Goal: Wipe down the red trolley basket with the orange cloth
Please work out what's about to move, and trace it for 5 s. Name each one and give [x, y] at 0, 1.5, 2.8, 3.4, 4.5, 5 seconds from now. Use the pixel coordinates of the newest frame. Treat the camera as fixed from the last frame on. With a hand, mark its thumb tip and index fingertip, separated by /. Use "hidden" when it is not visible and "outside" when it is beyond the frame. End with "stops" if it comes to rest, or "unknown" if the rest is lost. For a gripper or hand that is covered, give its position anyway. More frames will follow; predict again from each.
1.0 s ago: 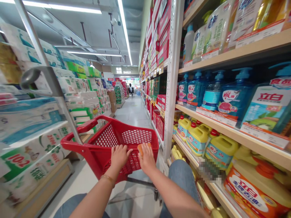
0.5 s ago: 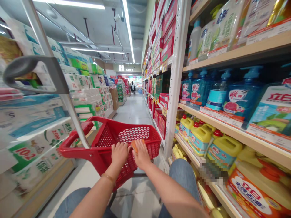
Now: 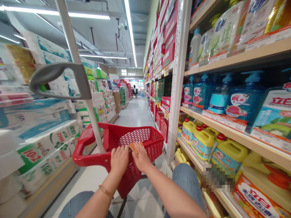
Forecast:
red shopping trolley: [127, 151] [130, 147] [133, 145] [129, 146] [133, 149] [134, 147]
orange cloth: [134, 148] [137, 151] [130, 152] [132, 149] [143, 135] [141, 136]
left hand: [130, 150]/[128, 150] [117, 150]/[117, 159] [126, 143]/[128, 144] [119, 139]/[121, 139] [127, 144]/[123, 151] [128, 144]/[130, 150]
right hand: [135, 152]/[135, 143] [135, 155]/[137, 143] [127, 155]/[129, 142] [130, 154]/[133, 139] [139, 137]/[142, 130] [140, 139]/[141, 131]

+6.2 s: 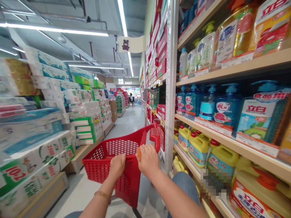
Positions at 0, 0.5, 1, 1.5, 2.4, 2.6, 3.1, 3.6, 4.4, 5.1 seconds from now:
red shopping trolley: [124, 160] [123, 163] [122, 162] [124, 159] [127, 155] [126, 155] [127, 158] [127, 156] [125, 154] [119, 157]
orange cloth: [139, 154] [141, 148] [130, 157] [128, 158] [126, 165] [131, 161] [135, 166] [133, 172] [144, 164] [141, 171]
left hand: [124, 154]/[126, 158] [122, 158]/[123, 161] [117, 162]/[115, 166] [114, 167]/[111, 173] [113, 175]/[111, 185] [113, 174]/[110, 183] [117, 175]/[114, 183] [126, 173]/[122, 181] [130, 167]/[129, 172] [128, 164]/[126, 167]
right hand: [136, 155]/[138, 148] [140, 150]/[142, 143] [131, 157]/[132, 148] [127, 161]/[128, 152] [125, 168]/[125, 160] [128, 164]/[129, 156] [134, 171]/[135, 161] [134, 177]/[134, 165] [142, 167]/[143, 159] [142, 176]/[142, 165]

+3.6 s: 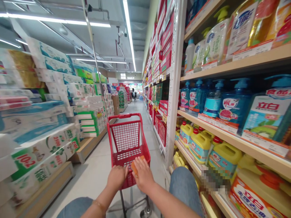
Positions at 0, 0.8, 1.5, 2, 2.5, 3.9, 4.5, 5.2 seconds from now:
red shopping trolley: [129, 150] [127, 149] [122, 151] [119, 154] [117, 157] [124, 158] [130, 151] [131, 152]
orange cloth: [135, 166] [146, 158] [143, 165] [145, 163] [141, 155] [132, 150] [128, 151] [138, 148]
left hand: [128, 167]/[125, 174] [132, 161]/[132, 166] [130, 158]/[129, 161] [127, 155]/[125, 158] [121, 155]/[118, 156] [99, 152]/[95, 157] [105, 154]/[107, 159] unknown
right hand: [136, 170]/[136, 159] [144, 161]/[145, 154] [143, 170]/[144, 160] [145, 166]/[147, 156] [141, 157]/[143, 149] [132, 152]/[134, 145] [127, 155]/[126, 145] [138, 151]/[137, 142]

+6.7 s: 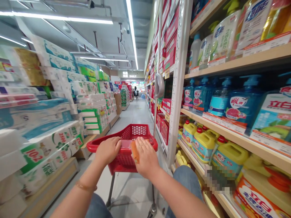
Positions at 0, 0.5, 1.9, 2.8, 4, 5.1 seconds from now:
red shopping trolley: [130, 147] [134, 149] [136, 147] [129, 150] [129, 150] [134, 149]
orange cloth: [135, 151] [130, 142] [142, 143] [139, 149] [137, 149] [138, 154]
left hand: [121, 141]/[121, 141] [124, 143]/[121, 148] [128, 145]/[132, 149] [130, 142]/[130, 147] [123, 154]/[122, 157] [125, 171]/[124, 173]
right hand: [134, 155]/[136, 140] [130, 147]/[133, 134] [141, 146]/[140, 137] [140, 150]/[139, 139] [139, 152]/[139, 141] [135, 158]/[135, 150]

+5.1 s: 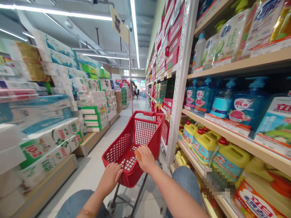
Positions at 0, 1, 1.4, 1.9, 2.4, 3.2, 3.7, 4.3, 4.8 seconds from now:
red shopping trolley: [134, 148] [138, 146] [136, 146] [132, 144] [126, 145] [120, 154] [124, 154] [131, 154] [130, 152]
orange cloth: [138, 154] [145, 162] [148, 161] [148, 159] [146, 160] [153, 152] [146, 151] [140, 147] [136, 146]
left hand: [124, 170]/[123, 172] [135, 169]/[133, 171] [135, 168]/[134, 171] [140, 166]/[136, 163] [141, 157]/[139, 156] [128, 153]/[122, 154] [121, 151]/[115, 154] [107, 152]/[101, 150] [106, 153]/[108, 160]
right hand: [135, 158]/[135, 150] [144, 167]/[144, 156] [147, 167]/[149, 155] [147, 164]/[149, 153] [147, 162]/[149, 152] [151, 155]/[153, 146] [144, 155]/[147, 145] [138, 150]/[140, 141] [135, 149]/[135, 141]

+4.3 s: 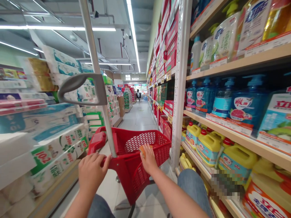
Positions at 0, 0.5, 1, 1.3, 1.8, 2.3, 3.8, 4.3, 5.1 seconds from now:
red shopping trolley: [134, 157] [133, 156] [130, 154] [128, 152] [131, 151] [133, 152] [137, 151] stops
orange cloth: [143, 150] [139, 150] [144, 150] [143, 157] [134, 154] [132, 150] [142, 143] [141, 139] [141, 140]
left hand: [110, 156]/[105, 155] [109, 157]/[111, 164] [118, 156]/[121, 161] [135, 155]/[136, 161] [129, 144]/[129, 144] [123, 145]/[123, 141] [141, 135]/[142, 143] [142, 137]/[140, 146] [129, 137]/[126, 144]
right hand: [141, 154]/[142, 145] [138, 152]/[137, 144] [143, 152]/[144, 143] [142, 161]/[144, 148] [135, 157]/[137, 143] [134, 154]/[136, 140] [140, 152]/[140, 134] [140, 147]/[142, 129] [143, 144]/[141, 133]

